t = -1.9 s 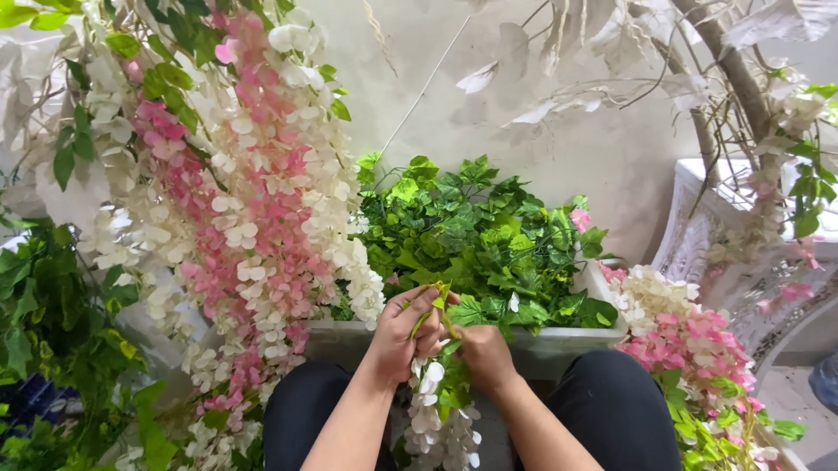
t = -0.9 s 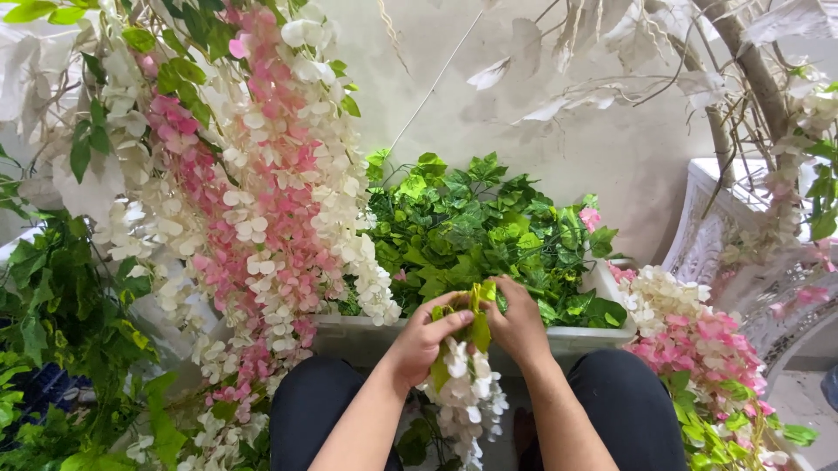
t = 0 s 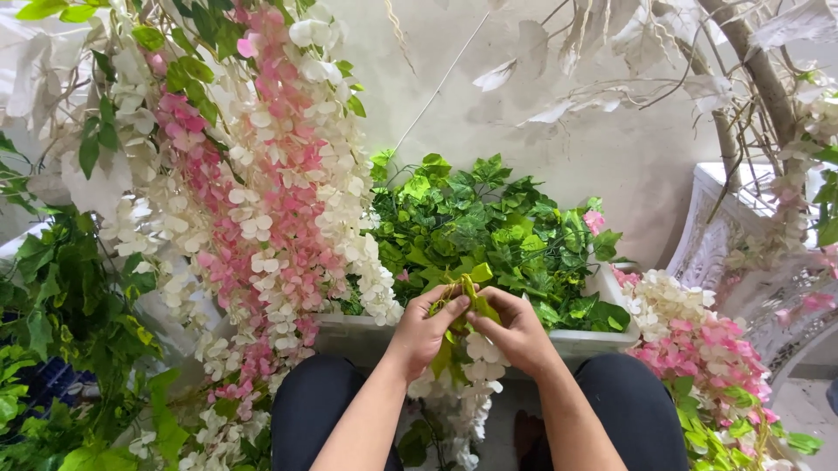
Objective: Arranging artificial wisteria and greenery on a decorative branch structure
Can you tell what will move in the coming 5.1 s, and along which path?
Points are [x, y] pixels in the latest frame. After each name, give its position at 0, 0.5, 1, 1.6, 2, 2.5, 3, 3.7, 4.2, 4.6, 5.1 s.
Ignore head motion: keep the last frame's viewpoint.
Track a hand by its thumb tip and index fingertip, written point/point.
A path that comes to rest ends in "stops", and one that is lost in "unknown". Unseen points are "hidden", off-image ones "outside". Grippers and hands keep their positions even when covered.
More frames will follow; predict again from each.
white wisteria spray with green leaves: [462, 364] [460, 376] [460, 367] [461, 360] [458, 361] [464, 365] [471, 363] [470, 372] [464, 371] [479, 372] [474, 373]
left hand: [471, 297]/[474, 293] [455, 292]/[459, 289] [454, 290]/[462, 289] [452, 286]/[464, 286] [460, 291]/[471, 292] [475, 313]/[479, 301] [489, 314]/[491, 312] [426, 297]/[432, 310] [410, 281]/[413, 294] [441, 287]/[444, 296] [430, 285]/[433, 295]
right hand: [458, 320]/[462, 312] [477, 300]/[469, 305] [469, 311]/[464, 308] [482, 302]/[469, 311] [458, 324]/[457, 330] [506, 283]/[482, 308] [494, 287]/[482, 297] [505, 285]/[514, 271] [495, 290]/[505, 293] [523, 276]/[522, 295] [510, 284]/[507, 298]

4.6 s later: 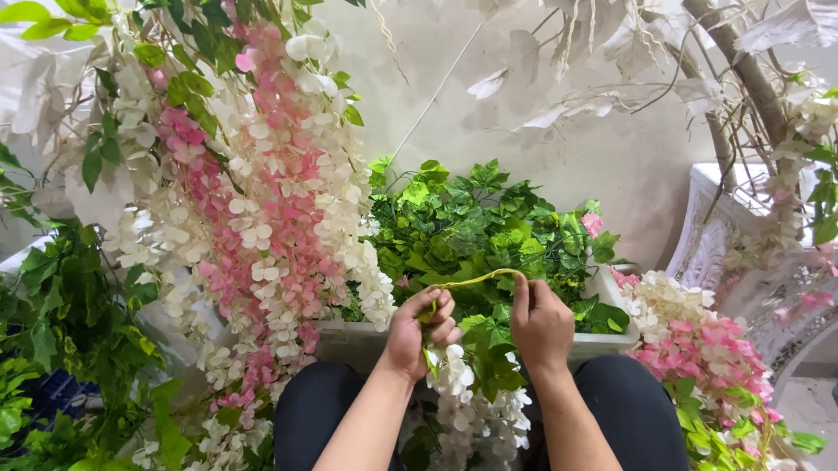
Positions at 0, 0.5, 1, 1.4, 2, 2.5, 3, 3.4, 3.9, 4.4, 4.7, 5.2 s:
white wisteria spray with green leaves: [475, 377] [471, 378] [471, 379] [455, 360] [437, 294] [360, 185] [296, 108] [309, 85] [315, 57] [318, 69] [325, 83] [331, 88]
left hand: [436, 292]/[439, 302] [426, 291]/[429, 300] [437, 287]/[441, 296] [435, 256]/[451, 264] [414, 159]/[441, 136] outside outside outside outside outside outside outside
right hand: [518, 280]/[518, 299] [505, 288]/[503, 303] [517, 287]/[511, 275] [500, 275]/[495, 248] [454, 228]/[442, 207] [423, 188]/[392, 185] [378, 152]/[364, 182] [375, 125]/[361, 149] [387, 61]/[366, 79] [360, 51]/[339, 48] [365, 77]/[353, 69] [341, 77]/[331, 64]

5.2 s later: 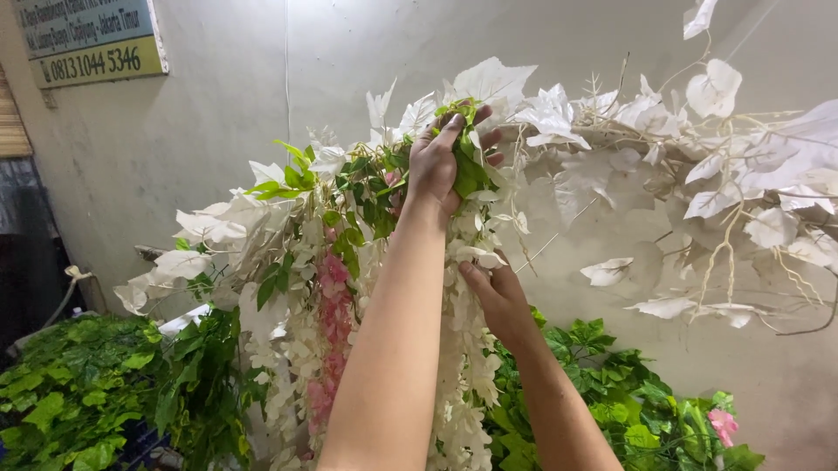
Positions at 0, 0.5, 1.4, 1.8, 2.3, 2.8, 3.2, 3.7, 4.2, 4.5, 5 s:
white wisteria spray with green leaves: [469, 275] [468, 271] [467, 265] [464, 280] [465, 299] [474, 300] [485, 305] [494, 327] [494, 334] [494, 346] [484, 336]
left hand: [458, 118]/[471, 102] [452, 122]/[462, 121] [469, 175]/[468, 184] [448, 235]/[441, 237] [444, 271]/[441, 276] [465, 297]/[456, 299] [476, 340]/[446, 333] [493, 384]/[485, 369] [471, 367]/[488, 378] [471, 370]/[490, 380] [489, 387]/[497, 399]
right hand: [479, 266]/[470, 250] [479, 264]/[467, 260] [482, 249]/[470, 262] [521, 274]/[509, 279] [490, 282]/[513, 277] [520, 302]/[508, 298] [544, 341]/[538, 336] [541, 386]/[537, 379] [582, 382]/[574, 379] [578, 395]/[574, 382] [560, 411]/[526, 371]

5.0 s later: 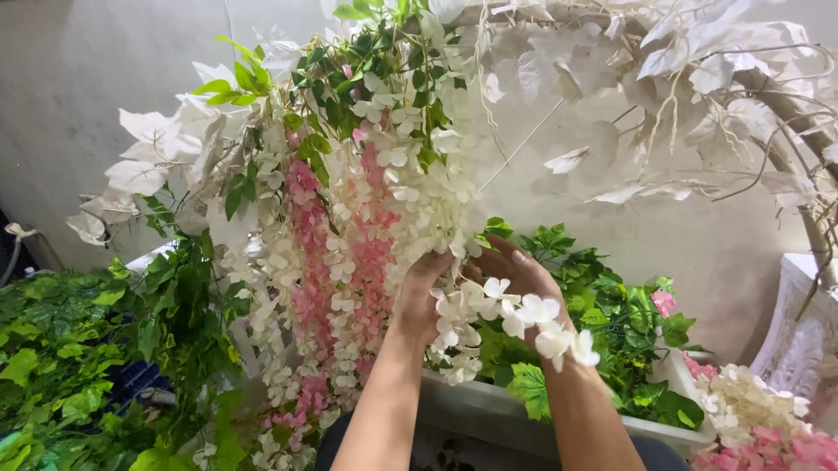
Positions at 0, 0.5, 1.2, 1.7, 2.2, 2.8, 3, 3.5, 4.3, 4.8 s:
white wisteria spray with green leaves: [448, 203] [438, 204] [420, 200] [438, 206] [449, 205] [441, 211] [441, 211] [434, 208] [416, 216] [396, 208]
left hand: [454, 243]/[461, 256] [477, 273]/[449, 250] [444, 287]/[424, 264] [404, 280]/[413, 275] [409, 280]/[402, 274] [459, 295]/[445, 284] [424, 302]/[419, 284] [443, 306]/[445, 304] [447, 309]/[437, 303] [401, 311]/[394, 298]
right hand: [515, 253]/[487, 237] [470, 266]/[467, 246] [445, 259]/[462, 244] [489, 245]/[498, 245] [506, 247]/[510, 247] [479, 283]/[468, 289] [514, 274]/[507, 277] [475, 320]/[466, 321] [442, 307]/[473, 271] [470, 299]/[468, 291]

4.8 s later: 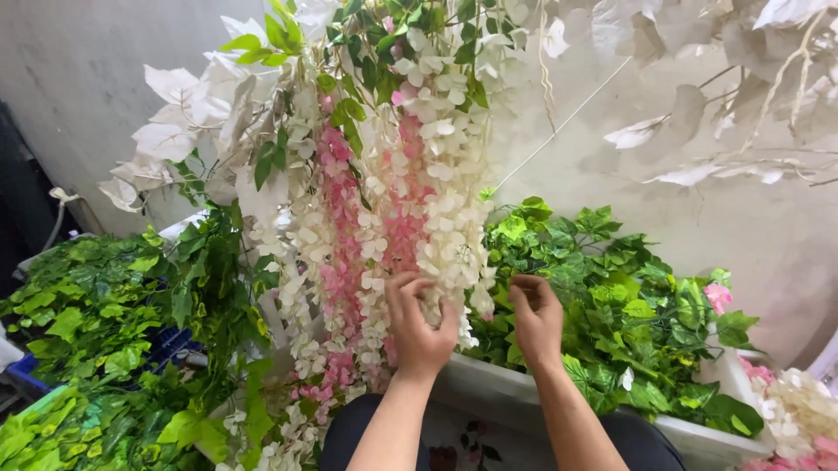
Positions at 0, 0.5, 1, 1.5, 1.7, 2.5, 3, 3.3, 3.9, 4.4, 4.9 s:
white wisteria spray with green leaves: [456, 183] [454, 185] [743, 389] stops
left hand: [441, 297]/[435, 283] [476, 289]/[440, 259] [503, 290]/[476, 267] [570, 295]/[546, 271] [658, 329]/[629, 299] outside outside outside outside outside outside
right hand: [515, 287]/[513, 278] [506, 299]/[521, 263] [514, 304]/[517, 277] [596, 304]/[598, 276] [668, 335]/[669, 301] outside outside outside outside outside outside

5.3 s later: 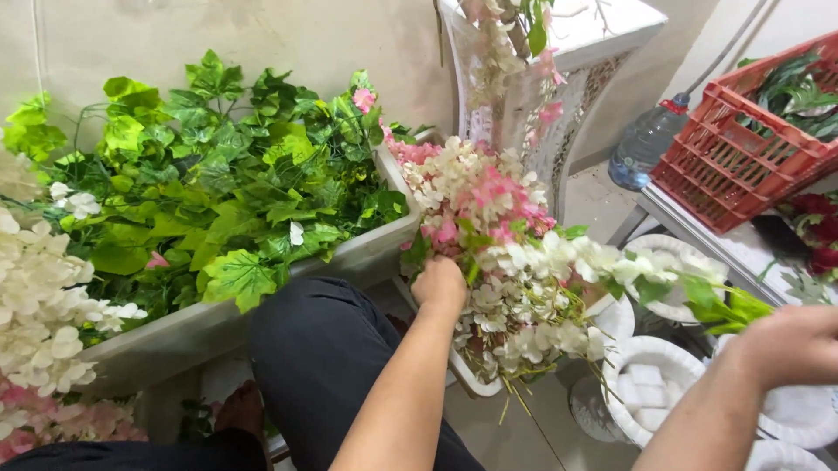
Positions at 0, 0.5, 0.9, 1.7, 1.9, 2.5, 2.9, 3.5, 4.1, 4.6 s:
white wisteria spray with long stem: [622, 272] [534, 298] [629, 322] [688, 226] [702, 203] [562, 308] [567, 315] [559, 313] [534, 311] [537, 303]
left hand: [451, 282]/[444, 271] [444, 263]/[447, 273] [450, 252]/[449, 260] [465, 306]/[459, 304] [495, 270]/[493, 267] [555, 305]/[546, 325] [540, 318]/[539, 336] [540, 324]/[528, 313] [560, 292]/[559, 301] [559, 293]/[553, 311]
right hand: [834, 305]/[822, 295] [613, 274]/[605, 282] [821, 302]/[790, 283] unknown

